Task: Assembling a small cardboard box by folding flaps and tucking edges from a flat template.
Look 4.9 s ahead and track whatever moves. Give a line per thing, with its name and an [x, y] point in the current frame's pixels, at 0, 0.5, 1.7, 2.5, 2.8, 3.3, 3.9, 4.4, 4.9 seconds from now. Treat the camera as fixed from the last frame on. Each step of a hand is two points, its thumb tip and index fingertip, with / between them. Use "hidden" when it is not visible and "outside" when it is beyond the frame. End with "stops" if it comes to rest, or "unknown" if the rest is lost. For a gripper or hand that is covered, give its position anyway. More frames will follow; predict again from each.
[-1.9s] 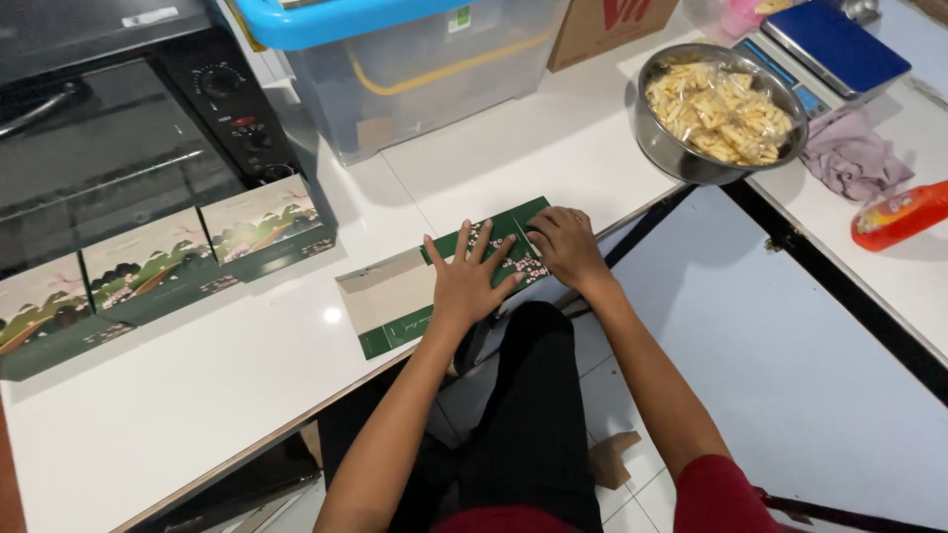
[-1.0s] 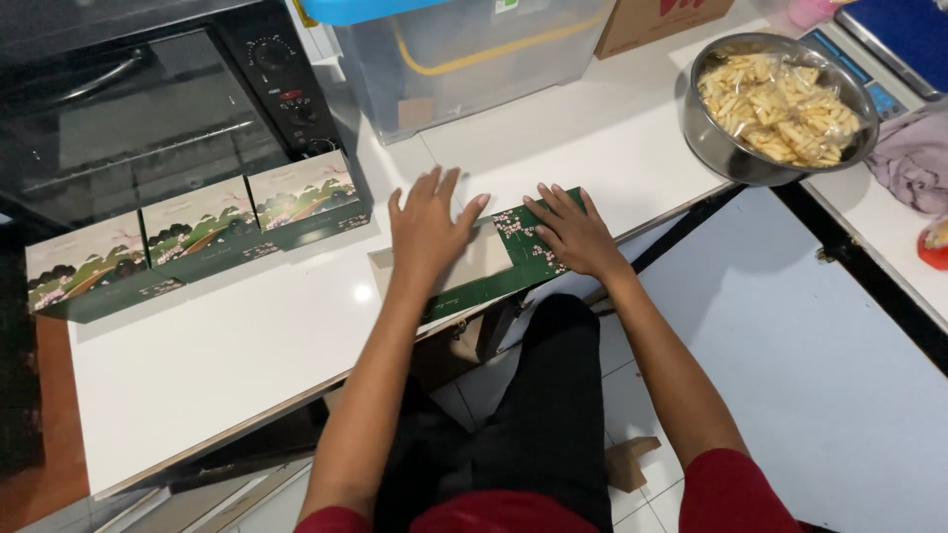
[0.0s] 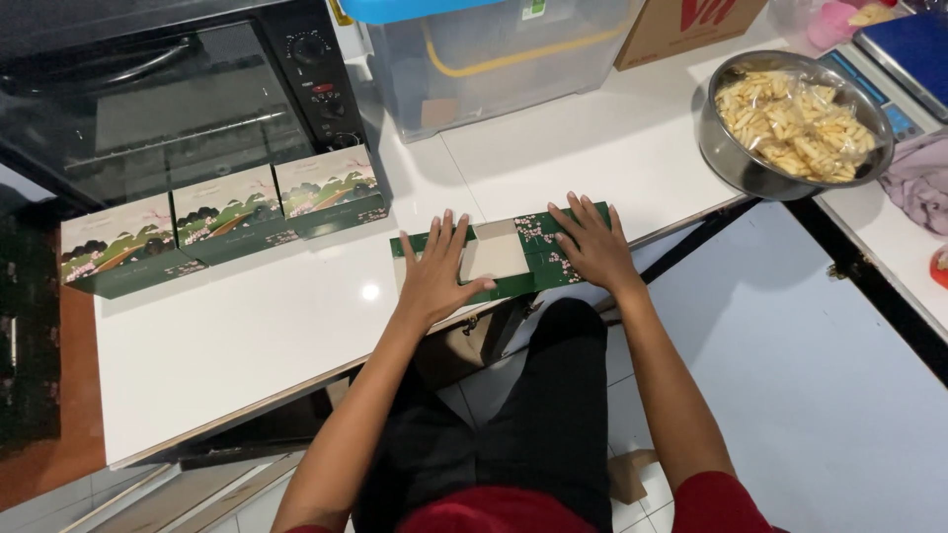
green printed cardboard box: [507, 258] [509, 254] [502, 295] [498, 277] [496, 266] [510, 259] [514, 250] [515, 244] [509, 251]
left hand: [503, 281]/[467, 218] [502, 282]/[494, 238] [499, 353]/[490, 363] [481, 349]/[441, 305] [487, 348]/[461, 307] [487, 332]/[476, 322] [461, 310]/[461, 276] [461, 277]/[467, 232] [500, 316]/[504, 311]
right hand: [553, 233]/[546, 206] [556, 234]/[550, 206] [532, 408]/[525, 400] [498, 347]/[494, 341] [502, 344]/[497, 335] [481, 345]/[479, 324] [495, 325]/[485, 307] [542, 363]/[563, 325] [506, 323]/[524, 305]

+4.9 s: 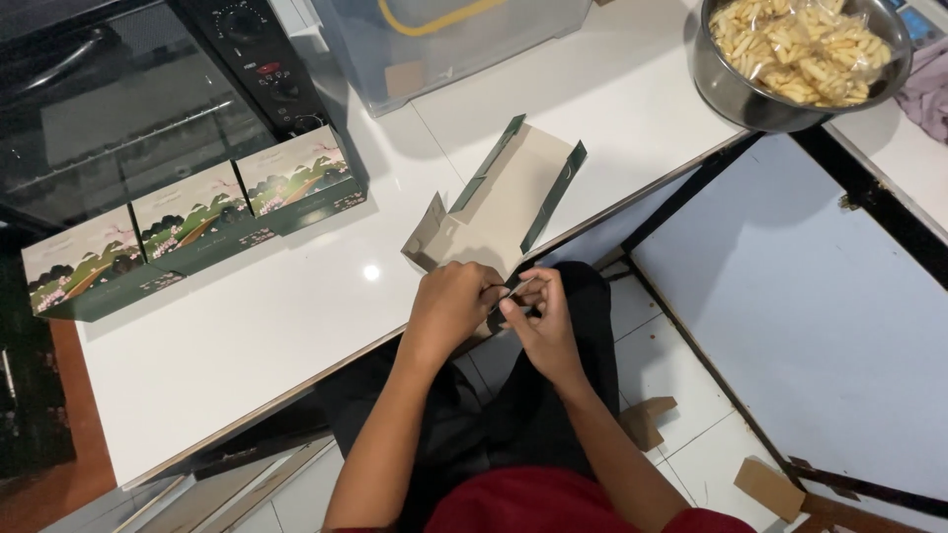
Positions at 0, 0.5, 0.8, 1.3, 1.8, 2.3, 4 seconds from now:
green printed cardboard box: [496, 225] [492, 221] [487, 226] [478, 234] [474, 233] [476, 225] [458, 210]
left hand: [494, 295]/[498, 289] [501, 316]/[511, 276] [469, 333]/[480, 325] [483, 339]/[473, 338] [474, 316]/[466, 318] [484, 299]/[482, 295] [480, 274]/[478, 258]
right hand: [502, 301]/[519, 279] [507, 310]/[514, 257] [522, 288]/[515, 286] [525, 306]/[533, 285] [521, 311]/[537, 277] [506, 308]/[528, 274] unknown

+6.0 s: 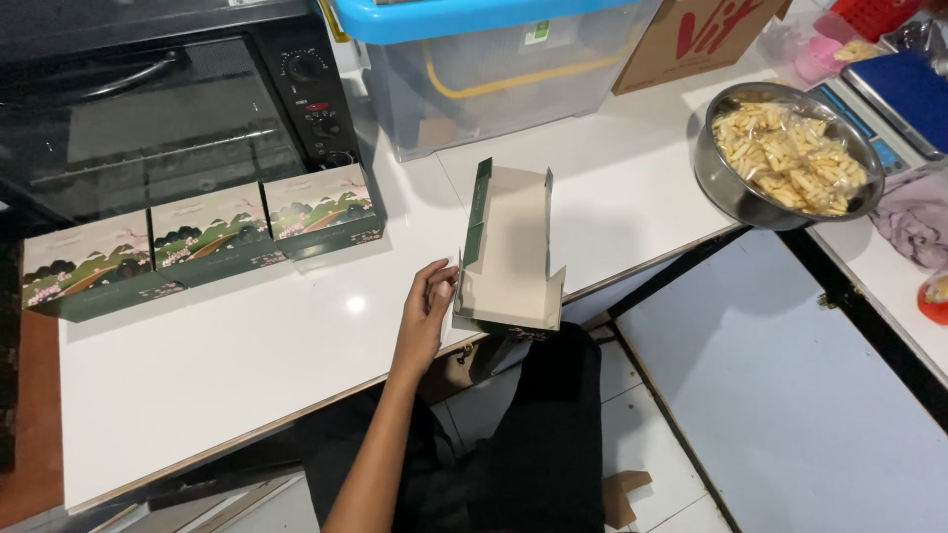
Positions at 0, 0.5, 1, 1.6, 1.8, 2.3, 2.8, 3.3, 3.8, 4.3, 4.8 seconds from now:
left hand: [443, 280]/[445, 262] [447, 282]/[448, 262] [468, 241]/[454, 231] [500, 258]/[470, 235] [489, 253]/[437, 221] [495, 300]/[463, 250] [491, 307]/[476, 254] [465, 288]/[455, 285] [454, 296]/[461, 295] [464, 304]/[467, 302] [472, 312]/[468, 316]

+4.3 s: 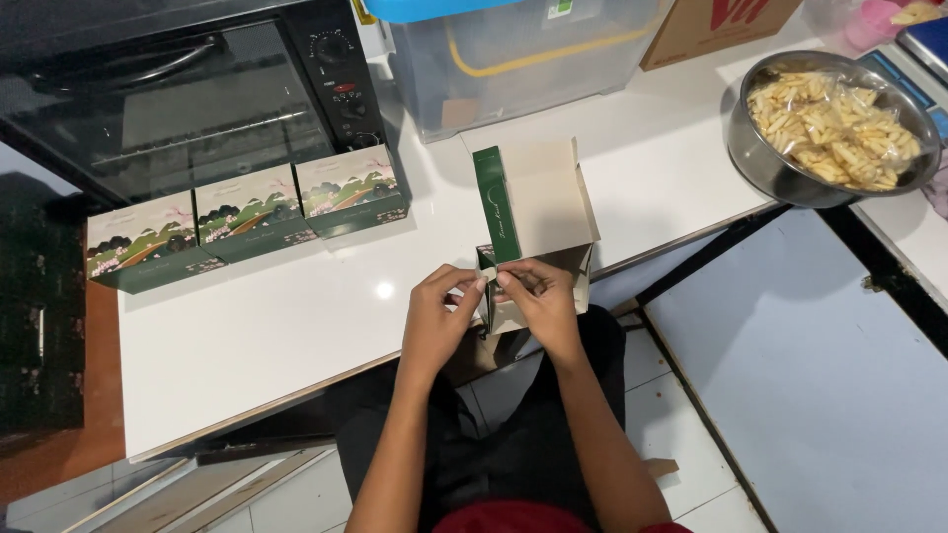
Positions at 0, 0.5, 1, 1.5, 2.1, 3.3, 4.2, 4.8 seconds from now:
green printed cardboard box: [536, 241] [526, 242] [524, 245] [522, 257] [513, 255] [498, 257] [491, 272] [482, 272]
left hand: [486, 279]/[489, 278] [493, 287]/[489, 291] [499, 281]/[491, 256] [467, 287]/[468, 252] [493, 280]/[510, 236] [541, 287]/[545, 282] [527, 293]/[534, 285] [523, 288]/[529, 280]
right hand: [496, 274]/[494, 268] [494, 279]/[492, 272] [491, 280]/[492, 269] [483, 294]/[465, 279] [549, 288]/[563, 262] [548, 294]/[545, 288] [551, 291]/[543, 291] [544, 293]/[533, 298]

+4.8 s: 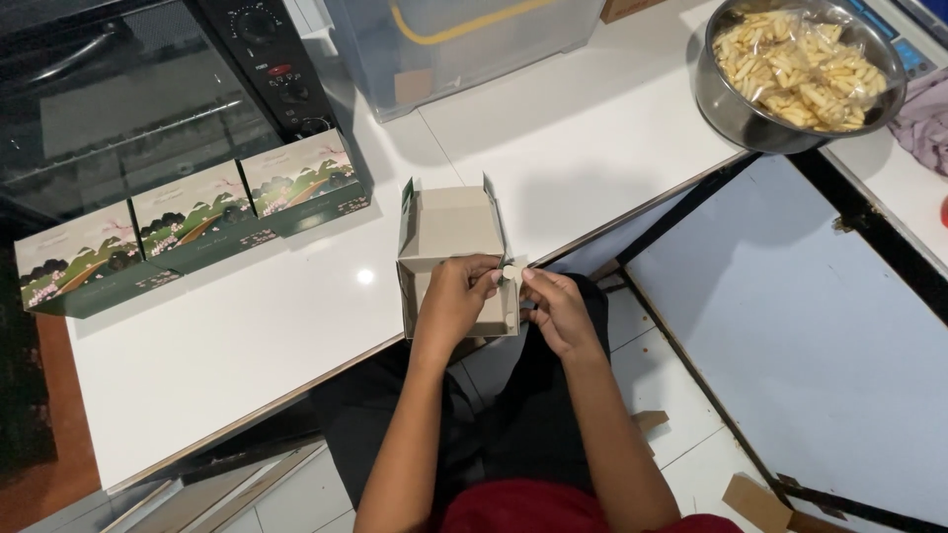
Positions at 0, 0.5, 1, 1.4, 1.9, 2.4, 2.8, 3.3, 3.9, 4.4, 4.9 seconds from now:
green printed cardboard box: [456, 258] [457, 254] [448, 256] [453, 256] [446, 258] [450, 258] [449, 256] [462, 254] [464, 260] [472, 256] [491, 232]
left hand: [499, 272]/[505, 261] [507, 270]/[511, 261] [493, 279]/[497, 249] [493, 275]/[501, 273] [486, 277]/[488, 276] [511, 289]/[502, 281] [475, 312]/[473, 297] [466, 313]/[464, 306] [468, 299]/[465, 298] [480, 300]/[472, 300] [493, 304]/[496, 289]
right hand: [522, 272]/[512, 277] [519, 275]/[513, 279] [507, 272]/[507, 256] [506, 264]/[506, 252] [500, 278]/[505, 256] [499, 277]/[499, 261] [495, 290]/[495, 273] [493, 290]/[506, 275] [492, 297]/[506, 283] [497, 295]/[507, 281] [507, 251]/[546, 213]

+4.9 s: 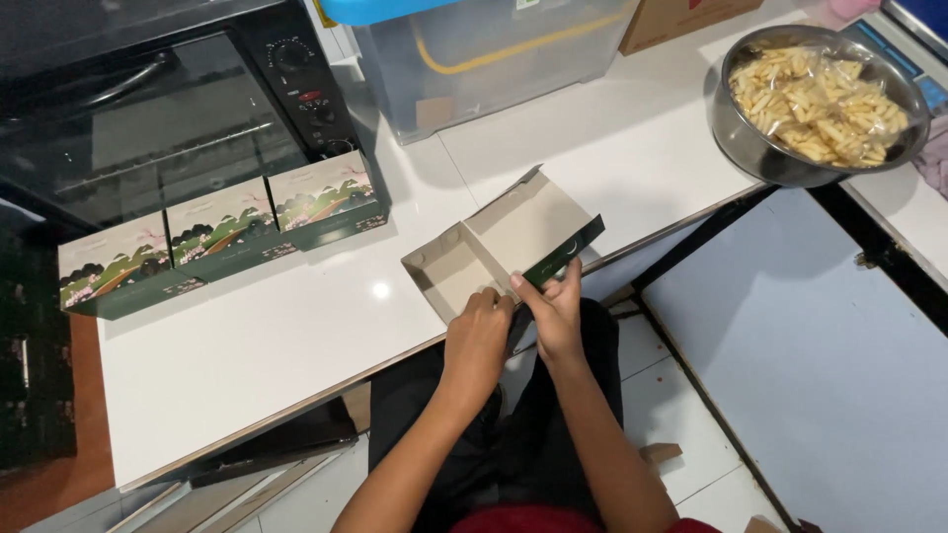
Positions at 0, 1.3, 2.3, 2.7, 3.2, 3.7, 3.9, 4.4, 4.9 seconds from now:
green printed cardboard box: [501, 255] [524, 185] [528, 188] [525, 189] [534, 197] [503, 194] [510, 198] [501, 225] [518, 241]
left hand: [500, 326]/[504, 311] [470, 201]/[481, 174] [486, 190]/[486, 186] [487, 191]/[485, 184] [491, 201]/[490, 198] [500, 210]/[478, 171] [496, 211]/[483, 172] [453, 188]/[453, 148] [509, 232]/[493, 212]
right hand: [516, 273]/[556, 238] [492, 174]/[507, 152] [503, 188]/[499, 190] [498, 188]/[490, 194] [493, 201]/[503, 197] [492, 190]/[495, 177] [483, 189]/[494, 180] [537, 227]/[610, 191] [543, 250]/[591, 212]

